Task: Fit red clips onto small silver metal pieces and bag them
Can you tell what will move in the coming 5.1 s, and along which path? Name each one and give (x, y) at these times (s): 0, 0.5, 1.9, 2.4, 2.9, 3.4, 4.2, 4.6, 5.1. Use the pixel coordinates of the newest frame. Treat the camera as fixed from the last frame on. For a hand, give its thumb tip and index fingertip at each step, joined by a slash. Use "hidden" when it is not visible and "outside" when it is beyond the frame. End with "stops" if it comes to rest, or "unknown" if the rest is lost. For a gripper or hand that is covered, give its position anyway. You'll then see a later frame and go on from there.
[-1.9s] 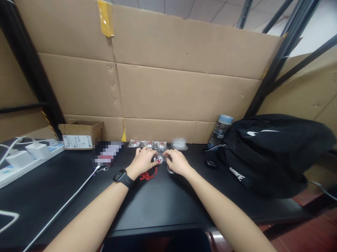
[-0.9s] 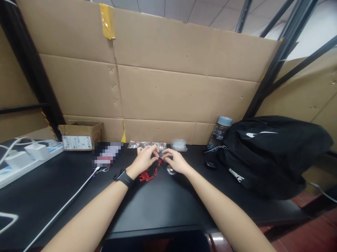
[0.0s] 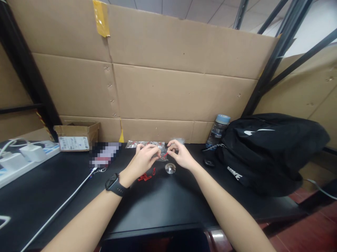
silver metal disc: (164, 153) (180, 160) hidden hidden hidden hidden hidden hidden hidden
silver metal disc: hidden hidden (170, 168) (170, 167) (167, 160) (163, 151) stops
red clip: (165, 154) (182, 158) hidden hidden hidden hidden hidden hidden hidden
red clip: hidden hidden (151, 175) (152, 175) (157, 162) (156, 151) (157, 151) stops
left hand: (156, 156)/(159, 157) (154, 169)/(155, 170) (150, 172)/(150, 174) (149, 172)/(151, 175) (154, 160)/(155, 163) (158, 153)/(158, 152) stops
right hand: (169, 152)/(168, 146) (185, 154)/(179, 152) (173, 175)/(167, 164) (172, 174)/(166, 167) (168, 168)/(164, 156) (164, 158)/(166, 145) (160, 161)/(163, 148) (162, 154)/(164, 147) (163, 152)/(165, 147)

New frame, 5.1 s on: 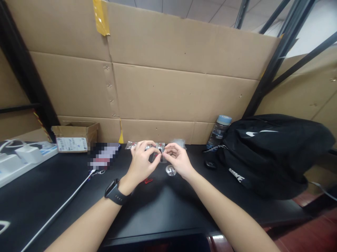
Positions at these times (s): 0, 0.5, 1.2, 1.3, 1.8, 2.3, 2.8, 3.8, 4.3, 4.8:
silver metal disc: hidden hidden (181, 162) (181, 162) (162, 153) (162, 155) (164, 153) (166, 156) (157, 154) (155, 154)
silver metal disc: (162, 154) (165, 158) (158, 158) (158, 158) (160, 154) (160, 155) (161, 153) (164, 157) (156, 155) (154, 155)
small clear plastic bag: (161, 157) (161, 157) (161, 157) (161, 157) hidden hidden hidden (157, 155) (152, 155) (153, 155)
red clip: hidden hidden (183, 159) (183, 160) (165, 152) (165, 157) (168, 155) (168, 154) (159, 151) hidden
left hand: (159, 153)/(159, 153) (164, 161)/(165, 159) (156, 156)/(157, 159) (156, 155)/(156, 158) (159, 153)/(160, 155) (159, 154)/(160, 154) (159, 154)/(159, 153) (157, 164)/(158, 160) (156, 165)/(159, 162) (156, 169)/(160, 166)
right hand: (163, 154)/(165, 149) (166, 155)/(166, 153) (184, 162)/(182, 160) (184, 161)/(183, 161) (164, 155)/(164, 154) (162, 158)/(159, 148) (164, 161)/(163, 147) (166, 161)/(164, 152) (159, 162)/(157, 152) (158, 158)/(153, 147)

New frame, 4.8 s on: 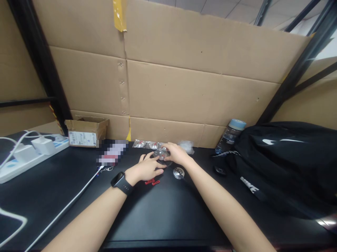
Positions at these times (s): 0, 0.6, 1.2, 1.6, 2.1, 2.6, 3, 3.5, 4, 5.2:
silver metal disc: (162, 155) (162, 155) (162, 158) (162, 158) (161, 158) (163, 159) (163, 161) (162, 158) (164, 157) (183, 152)
silver metal disc: (161, 156) (161, 155) (161, 159) (161, 159) (161, 159) (162, 160) (162, 162) (162, 159) (164, 157) (182, 152)
small clear plastic bag: (161, 157) (162, 159) (162, 161) (162, 159) (161, 158) (162, 159) (162, 161) (162, 159) (164, 157) (183, 151)
left hand: (163, 171)/(167, 168) (151, 157)/(157, 156) (156, 161)/(156, 161) (156, 157)/(156, 157) (155, 160)/(156, 154) (156, 158)/(156, 151) (158, 160)/(162, 159) (158, 162)/(164, 152) (157, 156)/(160, 146) (156, 158)/(157, 155)
right hand: (165, 160)/(161, 148) (166, 153)/(162, 150) (164, 162)/(162, 159) (167, 159)/(167, 160) (168, 160)/(168, 161) (169, 158)/(172, 162) (170, 162)/(163, 160) (166, 163)/(164, 160) (168, 159)/(168, 159) (187, 154)/(188, 155)

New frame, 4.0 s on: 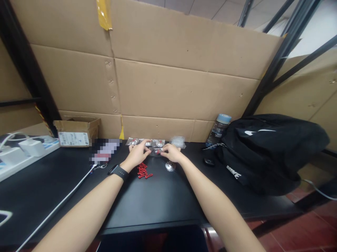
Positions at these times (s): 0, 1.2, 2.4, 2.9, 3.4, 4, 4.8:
silver metal disc: (157, 152) (175, 146) hidden hidden hidden hidden hidden
silver metal disc: (156, 153) (174, 146) hidden hidden hidden hidden hidden
silver metal disc: hidden (170, 165) (170, 165) (171, 166) (171, 158) (172, 160) (162, 147)
small clear plastic bag: (156, 152) (175, 146) hidden hidden hidden hidden hidden
red clip: hidden hidden hidden hidden hidden (153, 175) (155, 146)
left hand: (150, 151)/(152, 142) (149, 154)/(150, 151) (141, 144)/(145, 140) (142, 144)/(145, 141) (151, 170)/(149, 169) (152, 174)/(152, 176) (156, 148)/(156, 146)
right hand: (161, 154)/(160, 154) (178, 148)/(180, 149) (171, 155)/(170, 152) (173, 173)/(169, 162) (172, 165)/(168, 156) (173, 167)/(170, 158) (162, 154)/(163, 142)

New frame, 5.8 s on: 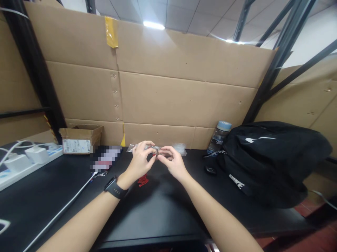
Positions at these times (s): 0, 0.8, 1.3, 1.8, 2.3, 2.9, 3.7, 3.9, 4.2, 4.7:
silver metal disc: (157, 153) (160, 154) (160, 166) stops
silver metal disc: hidden hidden hidden (172, 167) (172, 165) (160, 154) (159, 152) (159, 153) (158, 152) (160, 155)
red clip: (155, 152) (160, 156) (161, 164) stops
red clip: hidden hidden hidden (145, 174) (152, 162) (157, 156) stops
left hand: (155, 155)/(157, 154) (159, 155)/(160, 152) (148, 166)/(147, 167) (146, 172)/(145, 172) (152, 160)/(151, 162) (158, 156)/(158, 157) (156, 155)/(158, 156) (156, 155)/(158, 157) (156, 154)/(157, 155) (155, 153)/(158, 153)
right hand: (159, 156)/(161, 150) (161, 158)/(163, 151) (163, 162)/(163, 157) (173, 175)/(169, 165) (173, 170)/(169, 160) (160, 162)/(161, 149) (158, 162)/(162, 151) (159, 161)/(162, 151) (159, 158)/(161, 150) (162, 156)/(165, 148)

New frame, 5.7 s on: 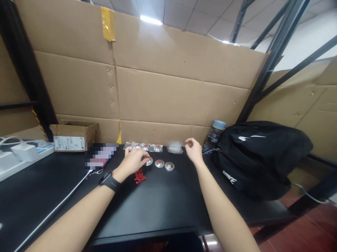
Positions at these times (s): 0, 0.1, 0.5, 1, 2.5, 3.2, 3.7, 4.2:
silver metal disc: (160, 164) (160, 164) (160, 164) (160, 164) (160, 161) (158, 168) (157, 170) (167, 144)
silver metal disc: (149, 162) (148, 162) (147, 163) (147, 166) (145, 157) (145, 158) (146, 158) (149, 151)
small clear plastic bag: hidden (175, 146) (174, 146) (174, 148) (155, 155) stops
red clip: (160, 162) (160, 162) (160, 162) (160, 162) hidden (159, 165) (158, 167) (169, 144)
red clip: (147, 159) (147, 159) (146, 160) (146, 163) hidden hidden hidden (147, 151)
left hand: (150, 158)/(149, 160) (149, 159)/(148, 161) (147, 160)/(147, 162) (148, 162)/(146, 164) (144, 154)/(143, 156) (143, 155)/(143, 157) (146, 155)/(146, 159) (149, 151)/(148, 153)
right hand: (188, 146)/(185, 143) (184, 151)/(181, 151) (176, 157)/(172, 153) (175, 155)/(171, 150) (162, 162)/(161, 161) (160, 167)/(156, 167) (160, 167)/(159, 170) (171, 144)/(169, 146)

